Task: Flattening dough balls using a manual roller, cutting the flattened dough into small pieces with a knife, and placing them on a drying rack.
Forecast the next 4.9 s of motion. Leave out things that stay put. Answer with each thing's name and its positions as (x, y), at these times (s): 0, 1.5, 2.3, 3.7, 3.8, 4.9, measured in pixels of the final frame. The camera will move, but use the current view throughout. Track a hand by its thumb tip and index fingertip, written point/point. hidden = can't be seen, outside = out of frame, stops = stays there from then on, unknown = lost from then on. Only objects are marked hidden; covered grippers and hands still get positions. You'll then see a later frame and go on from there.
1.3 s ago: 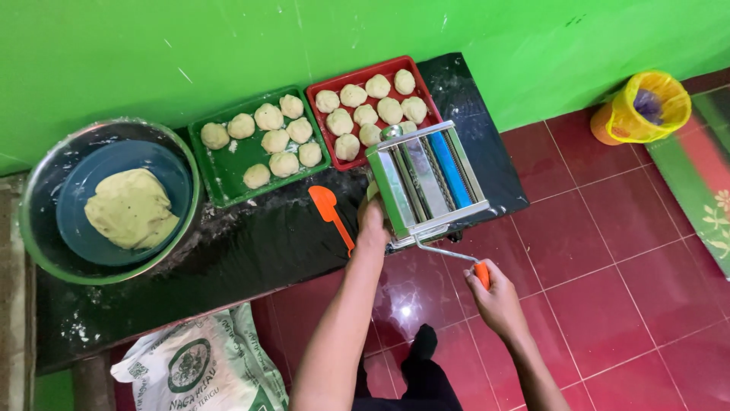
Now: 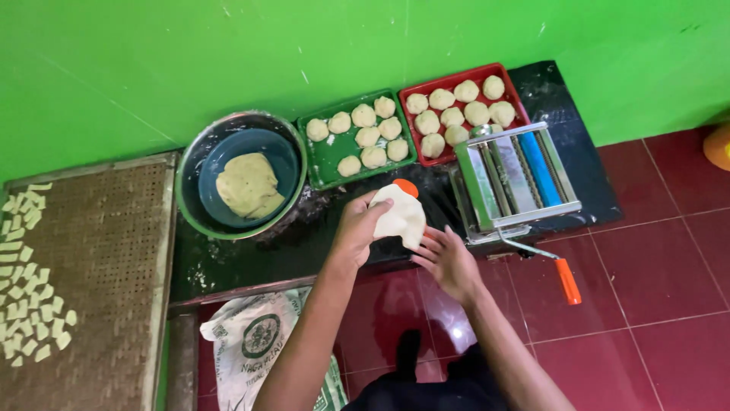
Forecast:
flattened dough strip: (399, 215) (337, 210) (327, 206) (328, 199) (336, 203) (357, 192)
left hand: (393, 200)/(391, 190) (306, 214)/(307, 204) (304, 227)/(307, 224) (307, 208)/(302, 205) (311, 211)/(304, 207) (361, 188)/(354, 181)
right hand: (446, 225)/(423, 228) (364, 203)/(365, 196) (358, 210)/(355, 208) (355, 202)/(349, 194) (372, 207)/(366, 197) (445, 247)/(440, 238)

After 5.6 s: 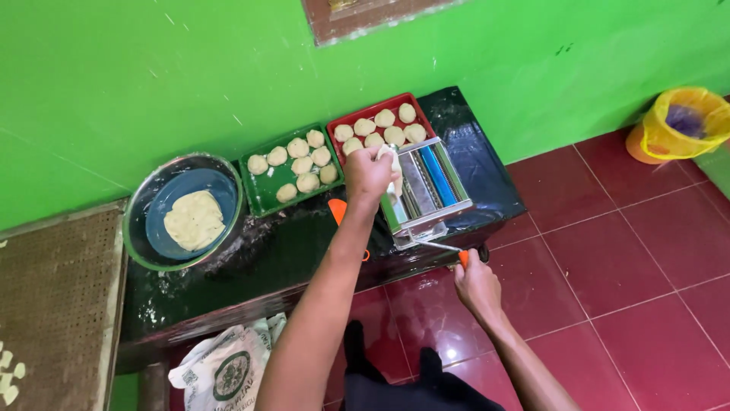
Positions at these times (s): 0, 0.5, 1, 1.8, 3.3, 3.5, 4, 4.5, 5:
pasta roller crank with orange handle: (464, 259) (430, 268) (394, 280) (439, 254) (397, 269) (424, 259) (459, 250) (414, 269) (377, 272)
left hand: (387, 155)/(383, 150) (383, 158)/(381, 152) (379, 155)/(373, 154) (373, 158)/(370, 155) (372, 167)/(377, 162) (370, 167)/(375, 164) (371, 166)/(367, 162) (372, 166)/(367, 162) (377, 169)/(378, 162)
right hand: (457, 268)/(465, 265) (424, 284)/(430, 280) (388, 290)/(389, 300) (428, 261)/(431, 258) (389, 279)/(392, 279) (417, 267)/(420, 267) (452, 259)/(460, 254) (406, 283)/(417, 267) (369, 280)/(375, 281)

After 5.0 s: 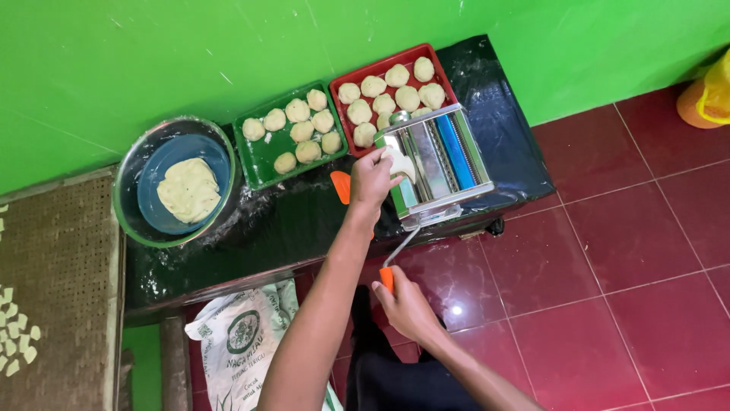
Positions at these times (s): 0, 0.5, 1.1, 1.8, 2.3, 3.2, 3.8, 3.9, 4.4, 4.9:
pasta roller crank with orange handle: (387, 280) (460, 256) (446, 254) (392, 279) (475, 255) (387, 272) (464, 255) (475, 251) (459, 255) (388, 272)
left hand: (389, 158)/(391, 148) (384, 160)/(383, 154) (384, 160)/(384, 157) (393, 159)/(395, 162) (393, 163)/(391, 160) (387, 155)/(383, 151) (366, 159)/(397, 162) (368, 153)/(390, 159) (366, 150)/(395, 155) (372, 148)/(390, 153)
right hand: (378, 287)/(384, 286) (442, 261)/(451, 256) (437, 265)/(446, 254) (383, 286)/(390, 287) (460, 258)/(466, 255) (377, 279)/(385, 275) (453, 256)/(456, 263) (460, 255)/(467, 256) (444, 261)/(458, 250) (378, 279)/(386, 270)

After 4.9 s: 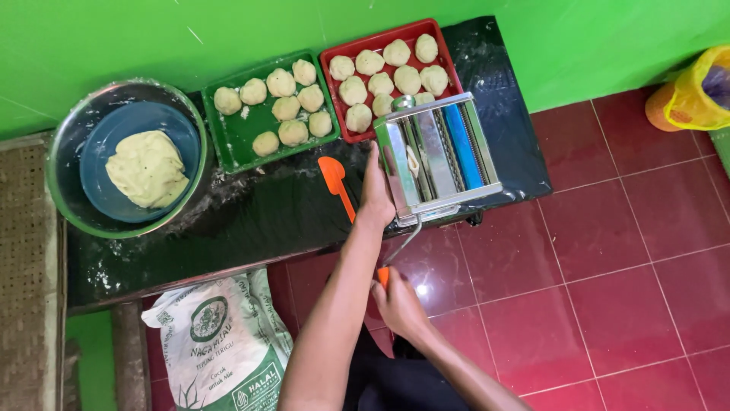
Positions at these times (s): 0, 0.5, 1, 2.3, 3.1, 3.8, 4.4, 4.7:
flattened dough strip: (412, 162) (416, 162) (413, 165) hidden (370, 175) (261, 216) (250, 223) (256, 219)
pasta roller crank with orange handle: (383, 277) (431, 283) (491, 258) (388, 289) (401, 291) (377, 283) (376, 290) (376, 290)
left hand: (373, 140)/(392, 147) (371, 146)/(409, 153) (369, 146)/(405, 156) (382, 153)/(406, 161) (356, 171)/(361, 155) (243, 212)/(251, 195) (220, 213)/(231, 198) (221, 210)/(233, 197)
right hand: (374, 286)/(381, 274) (419, 289)/(430, 295) (471, 259)/(481, 264) (371, 294)/(379, 291) (386, 298)/(394, 300) (345, 273)/(358, 265) (270, 221)/(276, 208) (281, 210)/(284, 202)

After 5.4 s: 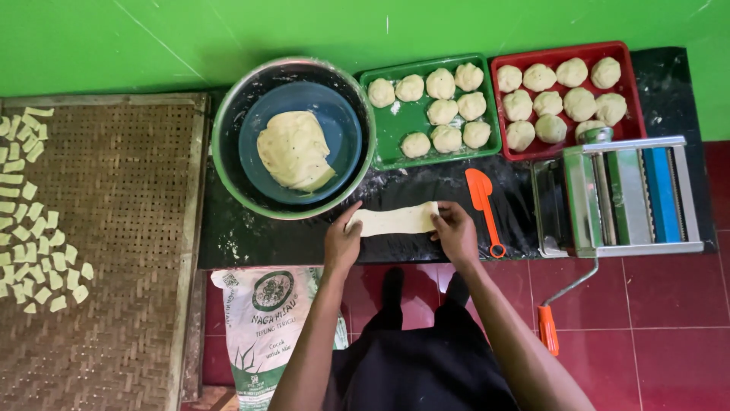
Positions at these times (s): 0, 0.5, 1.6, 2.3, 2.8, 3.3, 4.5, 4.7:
flattened dough strip: (394, 220) (375, 221) (372, 218) (373, 218) (382, 215) (394, 214) (389, 230) (389, 230)
orange plastic knife: (484, 205) (484, 205) (484, 205) (484, 205) (484, 205) (484, 205) (446, 213) (398, 226)
left hand: (359, 223)/(361, 201) (413, 216)/(405, 217) (399, 216)/(400, 214) (402, 213)/(403, 210) (408, 219)/(407, 208) (407, 223)/(405, 208) (362, 251)/(342, 224) (349, 255)/(331, 226)
right hand: (433, 217)/(435, 206) (417, 237)/(410, 232) (412, 226)/(412, 220) (413, 220)/(415, 211) (439, 211)/(436, 209) (456, 211)/(460, 209) (454, 240)/(454, 232) (408, 255)/(408, 246)

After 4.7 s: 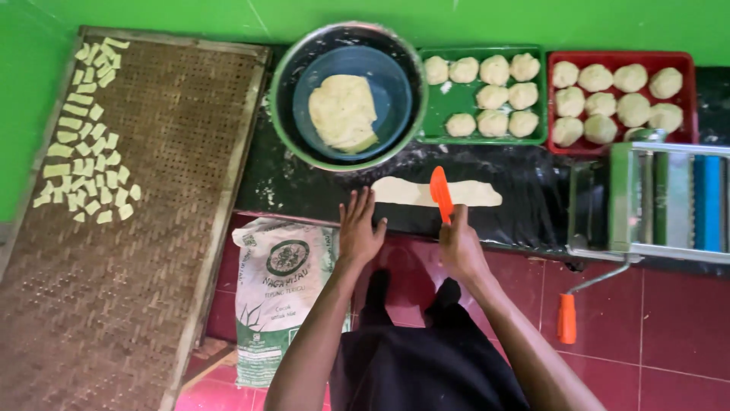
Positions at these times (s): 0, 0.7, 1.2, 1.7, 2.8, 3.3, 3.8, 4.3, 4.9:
orange plastic knife: (443, 199) (378, 193) (381, 190) (385, 212) (384, 181) (388, 199) (399, 220) (398, 179) (399, 189)
left hand: (385, 223)/(374, 191) (394, 233)/(387, 194) (390, 236)/(389, 197) (390, 226)/(390, 196) (399, 211)/(395, 183) (401, 210)/(399, 187) (405, 212)/(408, 188) stops
right hand: (447, 227)/(449, 220) (401, 227)/(412, 207) (402, 217)/(410, 208) (410, 240)/(418, 232) (401, 208)/(418, 202) (414, 232)/(421, 225) (425, 253)/(432, 244) (415, 207)/(431, 202) (421, 228)/(433, 217)

